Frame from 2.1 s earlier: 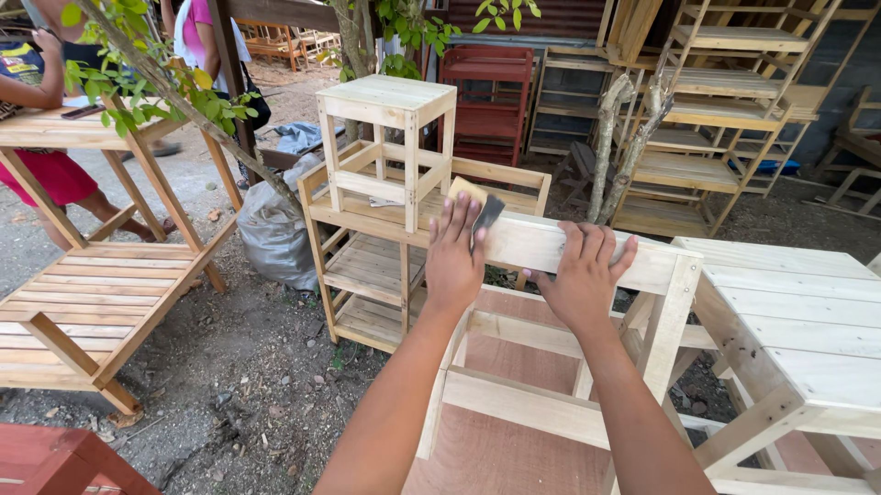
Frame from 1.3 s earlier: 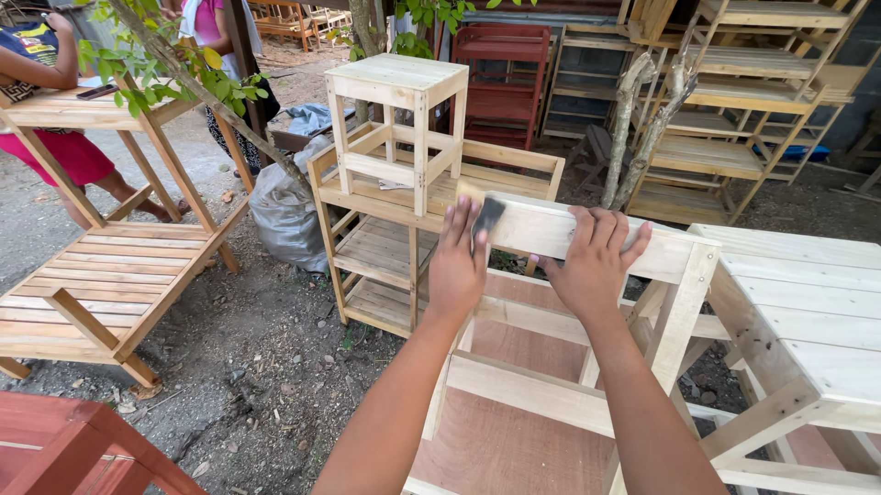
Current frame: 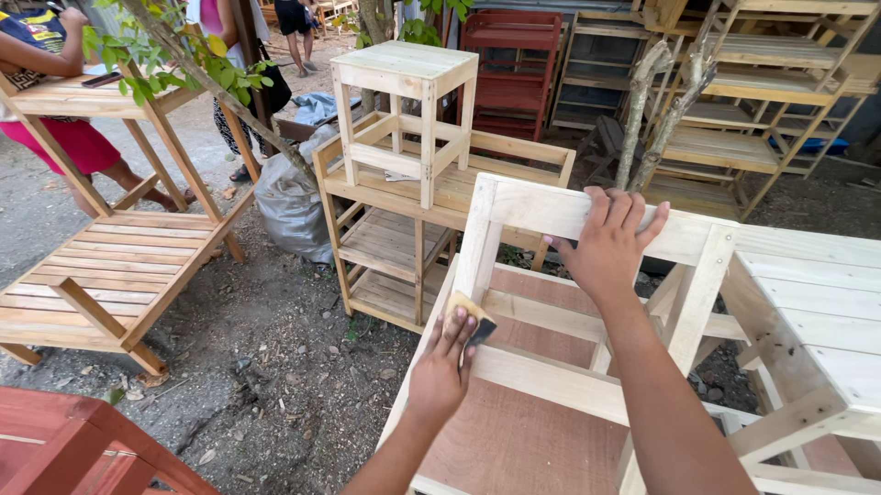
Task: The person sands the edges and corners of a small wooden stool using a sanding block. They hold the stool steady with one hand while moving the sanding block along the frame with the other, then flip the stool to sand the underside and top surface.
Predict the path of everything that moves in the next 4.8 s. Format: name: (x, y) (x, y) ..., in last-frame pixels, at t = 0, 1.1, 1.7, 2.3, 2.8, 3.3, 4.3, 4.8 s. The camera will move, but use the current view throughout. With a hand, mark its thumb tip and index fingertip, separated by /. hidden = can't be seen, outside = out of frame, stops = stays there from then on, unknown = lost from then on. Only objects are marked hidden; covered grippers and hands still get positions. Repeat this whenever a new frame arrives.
folded tan and black sandpaper: (468, 319) (484, 250) (475, 285) (469, 256) (471, 281) (471, 294) (466, 331) (490, 197)
left hand: (471, 346)/(471, 316) (487, 295)/(488, 249) (472, 304)/(475, 261) (474, 297)/(475, 255) (466, 321)/(475, 286) (464, 334)/(478, 302) (468, 355)/(482, 322) (491, 226)/(491, 191)

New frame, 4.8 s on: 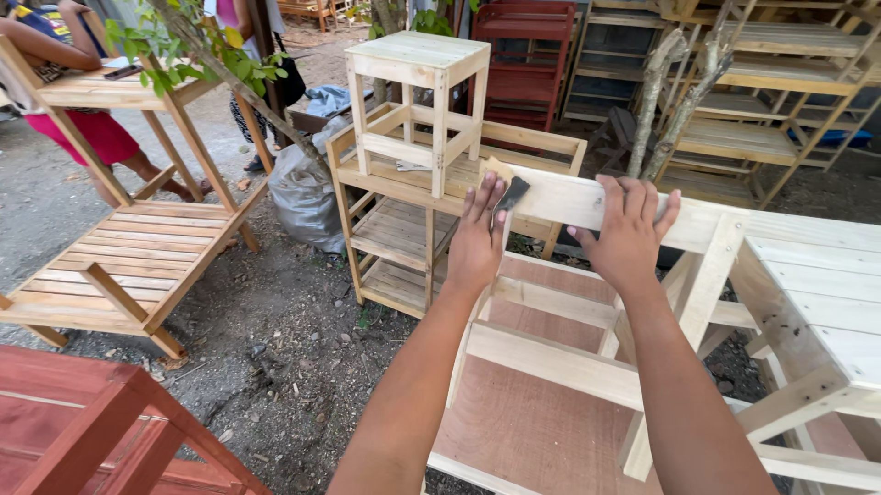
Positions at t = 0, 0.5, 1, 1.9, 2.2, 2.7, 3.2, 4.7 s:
folded tan and black sandpaper: (501, 184) (491, 189) (487, 216) (490, 213) (491, 184) (477, 243) (473, 271) (459, 339)
small pale wooden stool: (585, 311) (581, 313) (579, 312) (579, 317) (580, 312) (582, 302) (591, 300) (591, 282)
left hand: (501, 212)/(502, 178) (489, 231)/(489, 202) (492, 244)/(491, 214) (503, 228)/(500, 195) (498, 216)/(494, 184) (481, 273)/(483, 240) (473, 294)/(461, 259) (462, 348)/(458, 318)
right hand: (572, 234)/(604, 179) (569, 232)/(602, 178) (571, 228)/(606, 177) (566, 241)/(598, 188) (561, 239)/(595, 185) (564, 226)/(597, 174) (548, 243)/(592, 187) (504, 321)/(538, 323)

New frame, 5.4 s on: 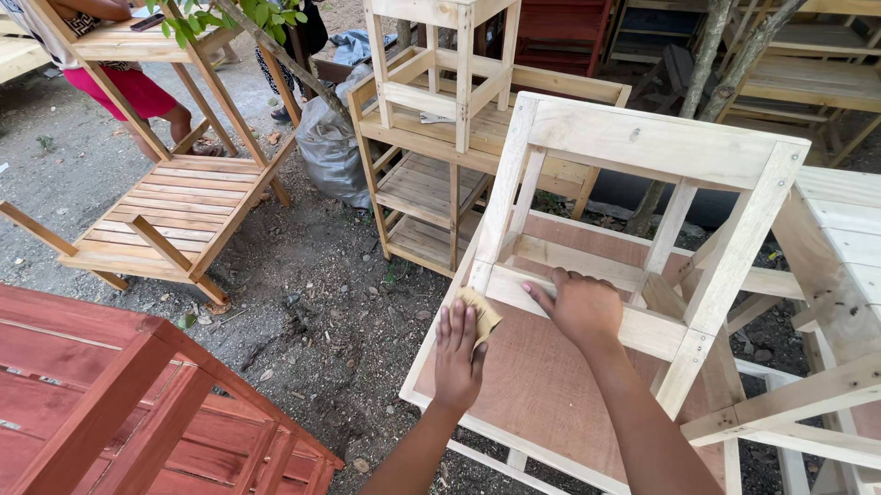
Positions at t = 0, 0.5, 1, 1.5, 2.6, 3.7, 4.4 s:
folded tan and black sandpaper: (475, 315) (465, 344) (473, 302) (474, 308) (477, 248) (492, 243) (491, 221)
small pale wooden stool: (622, 247) (626, 235) (627, 229) (617, 230) (620, 234) stops
left hand: (491, 323)/(476, 285) (471, 362)/(473, 324) (481, 330)/(491, 292) (481, 337)/(485, 300) (489, 282)/(495, 250) (497, 286)/(497, 256) (498, 252)/(502, 221)
right hand: (525, 286)/(560, 286) (532, 267)/(567, 276) (536, 256)/(569, 268) (533, 258)/(565, 270) (537, 266)/(569, 276) (535, 266)/(566, 278) (539, 254)/(570, 268)

